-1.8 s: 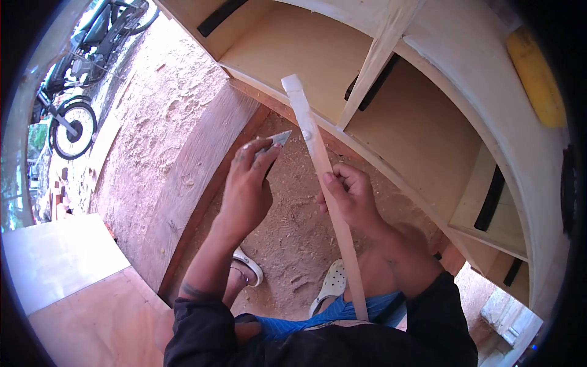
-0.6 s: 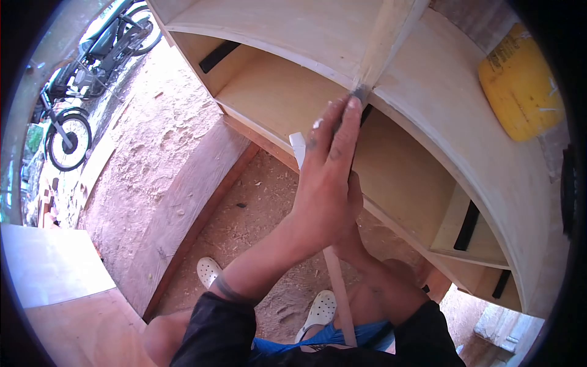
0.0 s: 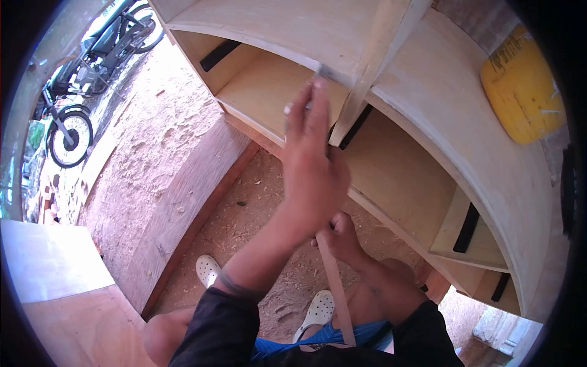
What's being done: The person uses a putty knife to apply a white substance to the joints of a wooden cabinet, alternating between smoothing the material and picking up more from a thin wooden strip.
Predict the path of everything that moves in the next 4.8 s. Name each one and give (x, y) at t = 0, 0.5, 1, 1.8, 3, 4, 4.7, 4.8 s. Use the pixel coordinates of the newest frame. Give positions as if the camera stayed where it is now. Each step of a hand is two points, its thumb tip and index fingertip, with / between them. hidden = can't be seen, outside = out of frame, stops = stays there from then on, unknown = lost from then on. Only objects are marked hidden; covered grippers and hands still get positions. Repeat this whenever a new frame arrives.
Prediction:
flat metal putty knife: (321, 77) (317, 88) (369, 132) (371, 138) (263, 166) (224, 147) (246, 155) (266, 154)
thin wooden strip: (325, 248) (322, 255) (331, 268) (335, 269) (323, 228) (294, 230) (308, 241) (304, 236)
left hand: (318, 144)/(325, 82) (316, 157)/(319, 94) (347, 176)/(377, 123) (362, 179)/(390, 136) (246, 192)/(264, 160) (203, 157)/(234, 139) (226, 172)/(248, 138) (251, 181)/(256, 133)
right hand: (315, 218)/(315, 224) (308, 223)/(310, 212) (311, 220)/(312, 217) (321, 211)/(322, 214) (316, 205)/(314, 216) (286, 223)/(285, 197) (293, 217)/(292, 194) (294, 214)/(291, 193)

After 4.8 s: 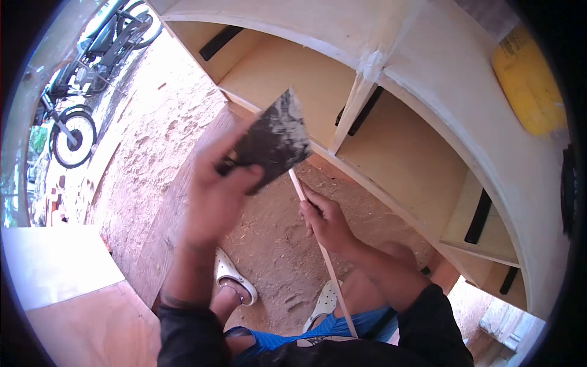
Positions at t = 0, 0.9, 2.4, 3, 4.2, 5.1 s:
flat metal putty knife: (271, 143) (364, 97) (327, 112) (244, 164) hidden (228, 144)
thin wooden strip: (314, 228) (305, 202) (325, 234) (317, 215) (311, 234) (302, 219)
left hand: (255, 173)/(259, 121) (359, 152)/(361, 95) (326, 148)/(351, 126) (240, 186)/(241, 148) (258, 151)/(262, 150) (220, 151)/(234, 136)
right hand: (303, 205)/(300, 182) (302, 205)/(301, 184) (310, 203)/(306, 185) (309, 197)/(304, 174) (290, 206)/(293, 179) (295, 208)/(287, 188)

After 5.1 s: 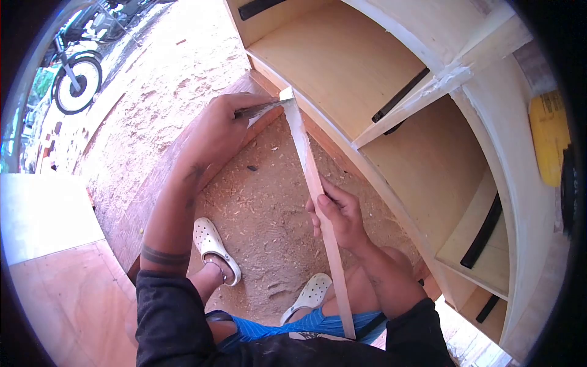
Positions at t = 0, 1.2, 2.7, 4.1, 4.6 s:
flat metal putty knife: (257, 109) (423, 107) (417, 103) (319, 81) (400, 100)
thin wooden strip: (323, 209) (337, 253) (331, 245) (325, 211) (331, 221)
left hand: (246, 115)/(266, 102) (386, 155)/(415, 109) (408, 147)/(413, 96) (280, 121)/(332, 76) (379, 133)/(426, 108)
right hand: (320, 196)/(312, 172) (324, 201)/(318, 186) (322, 192)/(319, 173) (323, 185)/(312, 172) (329, 186)/(317, 176)

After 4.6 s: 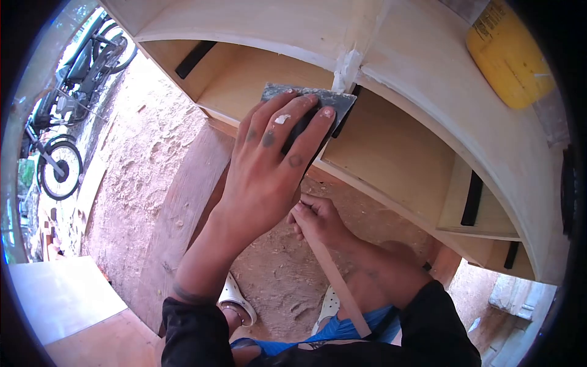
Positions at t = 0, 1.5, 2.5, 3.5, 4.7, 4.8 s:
flat metal putty knife: (305, 115) (320, 79) (304, 72) (258, 155) (257, 171) (262, 169)
thin wooden strip: (310, 234) (312, 237) (316, 231) (319, 224) (313, 217) (311, 215)
left hand: (302, 150)/(328, 111) (323, 106)/(355, 64) (288, 114)/(340, 77) (254, 182)/(252, 138) (240, 195)/(258, 165) (244, 194)/(267, 168)
right hand: (296, 205)/(285, 199) (298, 207)/(287, 209) (302, 202)/(289, 193) (309, 198)/(299, 189) (305, 198)/(295, 188) (304, 198)/(294, 187)

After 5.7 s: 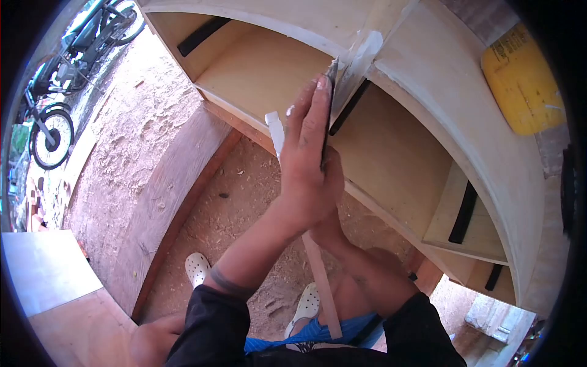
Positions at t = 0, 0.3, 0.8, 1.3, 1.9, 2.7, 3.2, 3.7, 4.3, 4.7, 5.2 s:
flat metal putty knife: (330, 92) (349, 91) (350, 91) (350, 93) (312, 86) (311, 89) (309, 83) (276, 128) (293, 92) (317, 81) (329, 85)
thin wooden strip: (308, 239) (299, 203) (303, 203) (306, 218) (308, 234) (301, 227) (299, 225) (299, 227) (300, 231) (304, 236) (313, 238)
left hand: (314, 143)/(323, 81) (336, 148)/(340, 80) (352, 146)/(344, 81) (366, 142)/(343, 84) (307, 128)/(333, 80) (318, 128)/(348, 106) (307, 117)/(340, 97) (267, 158)/(270, 106) (272, 143)/(298, 92) (318, 125)/(346, 77) (333, 122)/(361, 76)
right hand: (305, 191)/(299, 187) (301, 194)/(296, 191) (301, 195)/(295, 190) (301, 195)/(292, 187) (297, 197)/(288, 189) (291, 194)/(281, 188) (290, 194)/(280, 187) (289, 195)/(280, 188) (290, 197)/(282, 187) (297, 196)/(288, 193) (306, 200)/(303, 206)

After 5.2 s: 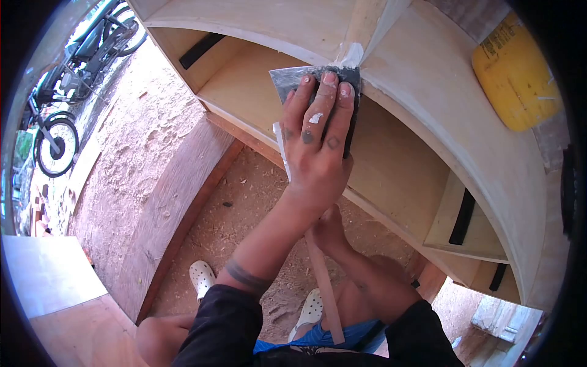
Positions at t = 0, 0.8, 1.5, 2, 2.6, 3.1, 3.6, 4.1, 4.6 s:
flat metal putty knife: (318, 96) (305, 58) (224, 118) (299, 66) (293, 135) (248, 158) (237, 167) (200, 166) (243, 152)
thin wooden strip: (312, 243) (299, 232) (309, 224) (297, 233) (302, 228) (301, 230) (302, 236) (305, 232) (345, 261)
left hand: (324, 131)/(347, 86) (303, 104)/(347, 65) (214, 143)/(223, 105) (289, 106)/(333, 75) (273, 164)/(301, 140) (229, 177)/(237, 145) (226, 186)/(231, 159) (193, 178)/(191, 168) (236, 159)/(238, 144)
right hand: (305, 206)/(302, 212) (294, 205)/(287, 190) (300, 195)/(292, 191) (284, 200)/(277, 193) (294, 202)/(286, 194) (291, 199)/(285, 192) (293, 205)/(287, 197) (300, 227)/(300, 212) (335, 283)/(342, 256)

